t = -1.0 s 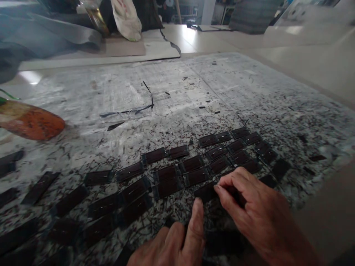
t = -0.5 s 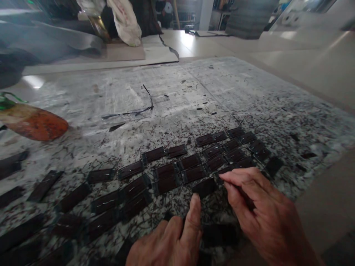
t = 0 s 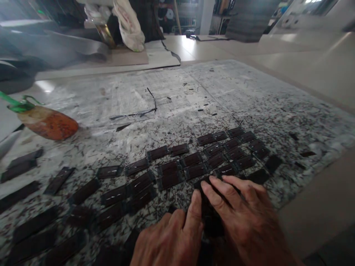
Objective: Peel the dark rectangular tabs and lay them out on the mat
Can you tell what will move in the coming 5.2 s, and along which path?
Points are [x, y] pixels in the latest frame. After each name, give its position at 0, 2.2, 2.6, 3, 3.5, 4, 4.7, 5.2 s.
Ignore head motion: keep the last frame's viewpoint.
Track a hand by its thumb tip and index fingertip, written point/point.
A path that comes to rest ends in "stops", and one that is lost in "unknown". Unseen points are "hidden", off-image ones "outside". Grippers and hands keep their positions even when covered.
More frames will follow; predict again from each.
dark rectangular tab: [203, 185] hidden [209, 209] stops
left hand: [187, 225]/[198, 196] outside/[169, 229] unknown

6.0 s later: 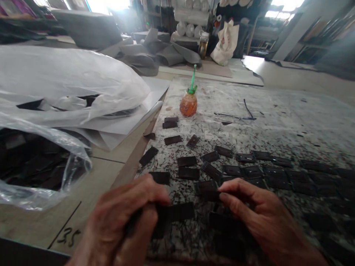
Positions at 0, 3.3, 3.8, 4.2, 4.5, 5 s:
dark rectangular tab: [209, 191] [202, 191] [202, 191] [202, 187] stops
right hand: [220, 195]/[217, 198] [216, 190]/[215, 196] [219, 188]/[216, 192] [227, 196]/[215, 188] [221, 213]/[205, 193] [220, 212]/[204, 192]

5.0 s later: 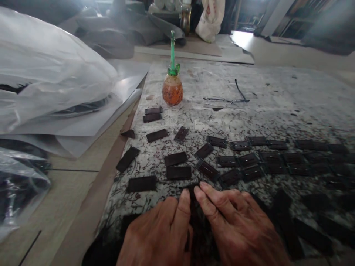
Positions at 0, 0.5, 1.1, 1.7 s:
dark rectangular tab: [192, 191] [195, 191] [184, 188] [183, 191]
left hand: [179, 220]/[190, 197] [169, 226]/[191, 198] [164, 210]/[182, 183] [162, 207]/[180, 187]
right hand: [217, 216]/[197, 194] [218, 203]/[198, 194] [203, 195]/[181, 180] [206, 193]/[185, 183]

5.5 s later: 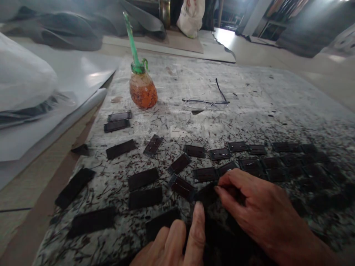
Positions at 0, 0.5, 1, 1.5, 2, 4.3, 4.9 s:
dark rectangular tab: hidden hidden hidden hidden hidden outside [269, 254]
right hand: [222, 186]/[221, 193] [240, 213]/[219, 197] [227, 231]/[206, 201] [254, 218]/[230, 202] [259, 203]/[238, 194] outside outside/[258, 257]

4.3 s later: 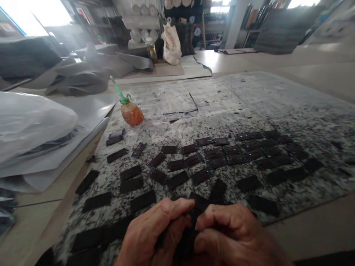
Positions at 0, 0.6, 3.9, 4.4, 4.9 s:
dark rectangular tab: [194, 219] [197, 203] [200, 174] [198, 173] [197, 176]
stack of dark tabs: [163, 236] [170, 215] hidden hidden hidden
left hand: [184, 215]/[194, 207] [186, 200]/[196, 192] unknown
right hand: [191, 244]/[199, 252] [201, 211]/[200, 212] [213, 169]/[207, 165] [221, 182]/[205, 175] [213, 193]/[200, 177]

